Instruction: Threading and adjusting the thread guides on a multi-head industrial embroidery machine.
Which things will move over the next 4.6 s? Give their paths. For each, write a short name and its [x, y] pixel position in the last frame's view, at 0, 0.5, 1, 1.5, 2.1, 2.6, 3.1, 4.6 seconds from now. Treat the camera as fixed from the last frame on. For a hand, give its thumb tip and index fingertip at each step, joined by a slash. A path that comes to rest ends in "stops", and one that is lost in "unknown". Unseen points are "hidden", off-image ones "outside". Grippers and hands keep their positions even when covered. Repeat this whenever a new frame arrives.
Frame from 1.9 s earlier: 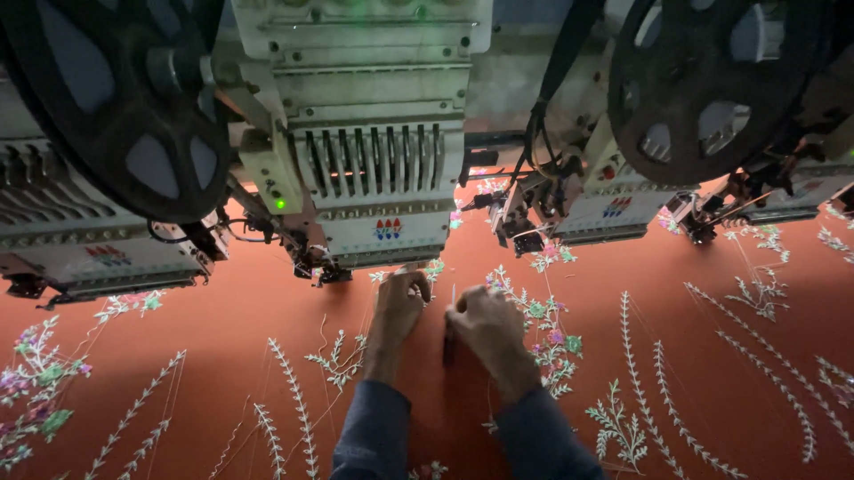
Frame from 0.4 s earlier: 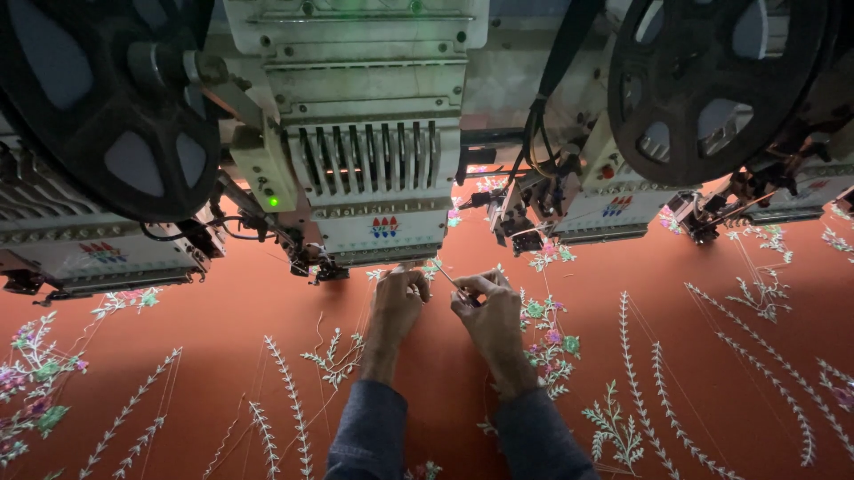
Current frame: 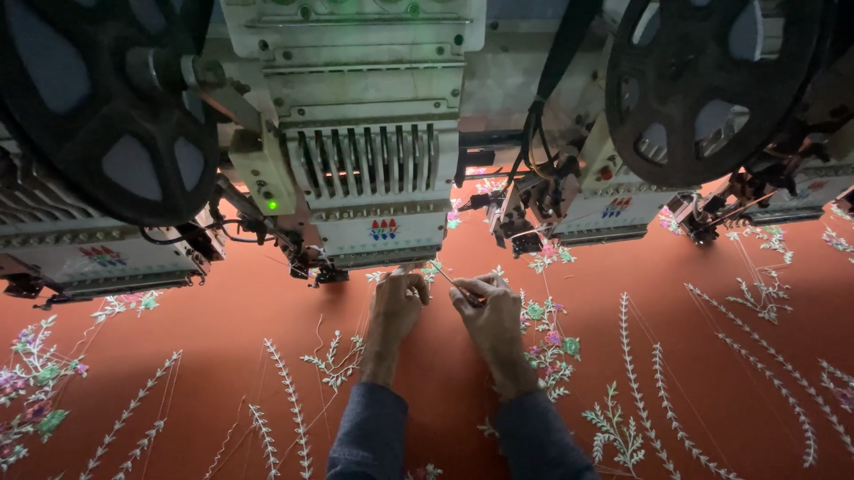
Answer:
right hand: [455, 294]/[456, 285] [464, 275]/[458, 270] [449, 287]/[459, 289] [456, 274]/[450, 280] [447, 285]/[459, 290] [455, 277]/[449, 290] [449, 290]/[446, 278] [461, 291]/[439, 264]

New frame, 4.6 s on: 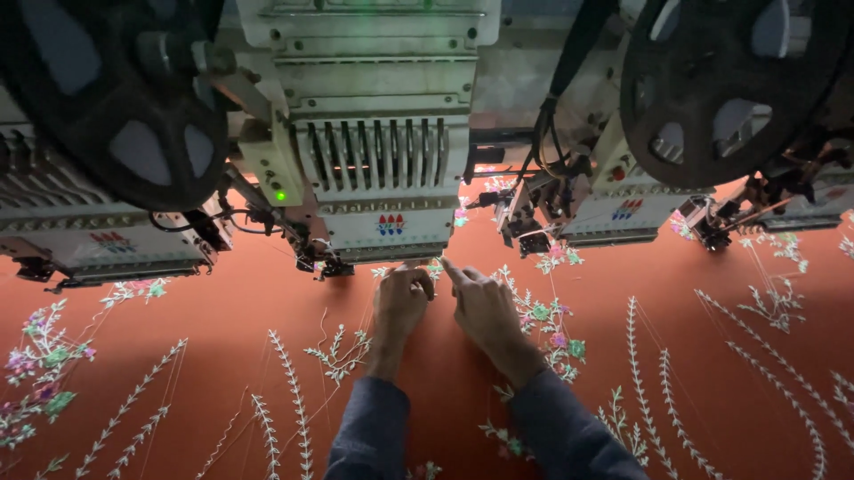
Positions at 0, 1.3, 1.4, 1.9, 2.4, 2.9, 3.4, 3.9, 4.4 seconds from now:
left hand: [415, 285]/[438, 296] [424, 289]/[438, 294] [424, 290]/[439, 293] [427, 289]/[440, 292] [413, 290]/[437, 300] [428, 309]/[430, 286] [435, 402]/[431, 353] outside/[432, 457] outside
right hand: [465, 290]/[444, 263] [466, 280]/[441, 261] [469, 284]/[442, 266] [461, 276]/[442, 261] [454, 294]/[443, 272] [444, 324]/[452, 290] [449, 396]/[457, 342] outside/[476, 437] outside

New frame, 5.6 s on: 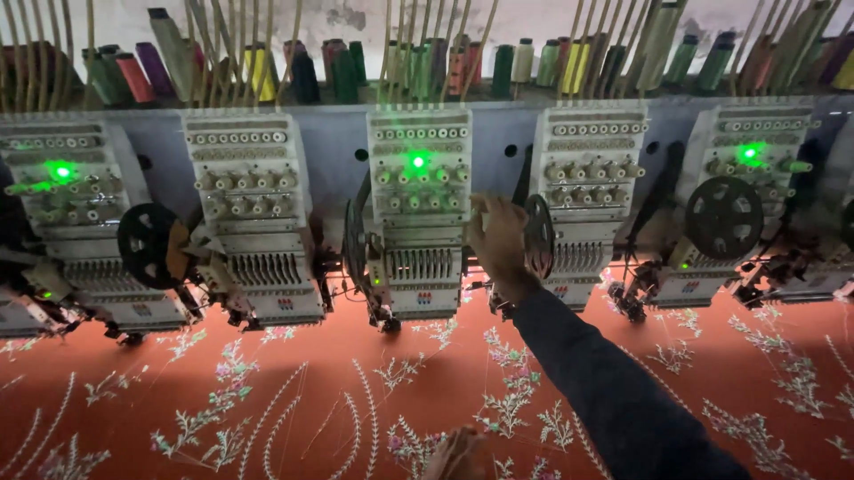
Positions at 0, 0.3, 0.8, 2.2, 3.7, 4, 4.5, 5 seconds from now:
small screwdriver with dark handle: hidden hidden hidden hidden hidden hidden [609, 416] [608, 383]
left hand: outside/[488, 442] [475, 379]/[475, 349] [466, 285]/[465, 259] [449, 235]/[452, 216] [520, 455]/[510, 435] [574, 455]/[557, 433] [594, 382]/[588, 369] [569, 330]/[567, 312]
right hand: [478, 217]/[473, 200] [483, 209]/[474, 195] [484, 188]/[477, 176] [437, 117]/[437, 120] [658, 278]/[653, 269] [673, 324]/[666, 322] [615, 347]/[614, 344] [590, 311]/[589, 307]

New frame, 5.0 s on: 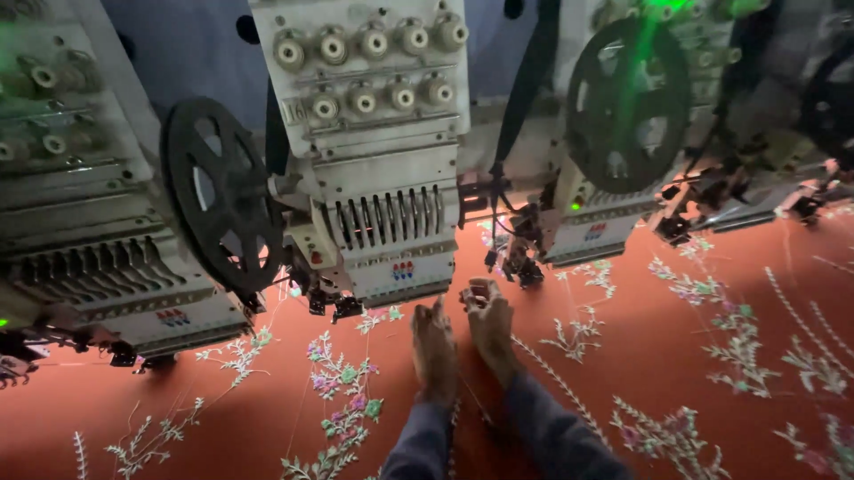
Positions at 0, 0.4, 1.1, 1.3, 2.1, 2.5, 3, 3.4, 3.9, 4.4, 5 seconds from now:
small screwdriver with dark handle: [483, 412] [483, 412] [483, 412] [483, 412] [483, 412] [483, 412] [483, 412] [483, 412] [483, 412] [474, 328] [470, 314]
left hand: [440, 322]/[437, 295] [445, 328]/[441, 310] [430, 312]/[429, 310] [433, 315]/[433, 308] [433, 321]/[439, 301] [435, 324]/[438, 303] [435, 325]/[435, 305] [439, 316]/[437, 301] [438, 317]/[441, 312] stops
right hand: [468, 290]/[469, 282] [454, 289]/[456, 285] [448, 290]/[450, 286] [445, 290]/[447, 286] [445, 293]/[445, 285] [443, 295]/[443, 289] [443, 296]/[442, 289] [443, 295]/[444, 287] [458, 340]/[473, 331] [466, 327]/[474, 324] [464, 317]/[465, 308]

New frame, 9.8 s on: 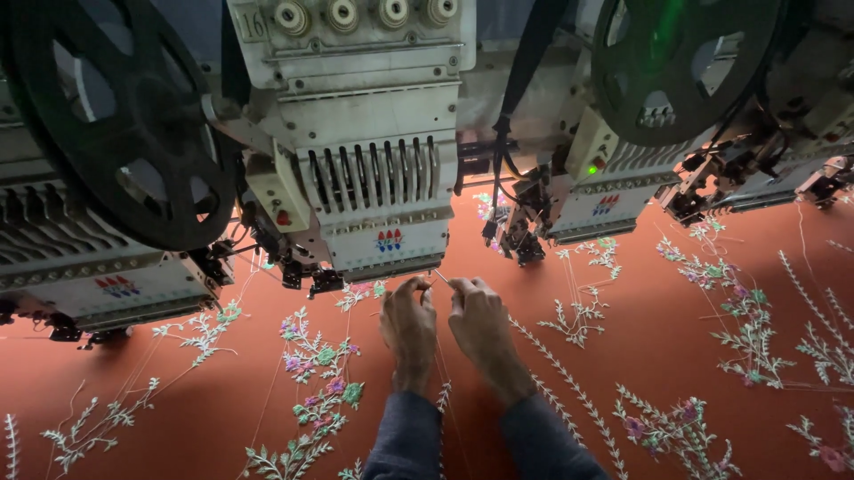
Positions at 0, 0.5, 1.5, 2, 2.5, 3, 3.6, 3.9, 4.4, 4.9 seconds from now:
small screwdriver with dark handle: [451, 284] [451, 283] [461, 293] [473, 375] stops
right hand: [454, 293]/[448, 285] [455, 298]/[452, 293] [463, 303]/[457, 290] [446, 296]/[447, 283] [437, 280]/[437, 273] [440, 274]/[442, 265] [439, 276]/[440, 266] [440, 276]/[439, 267] stops

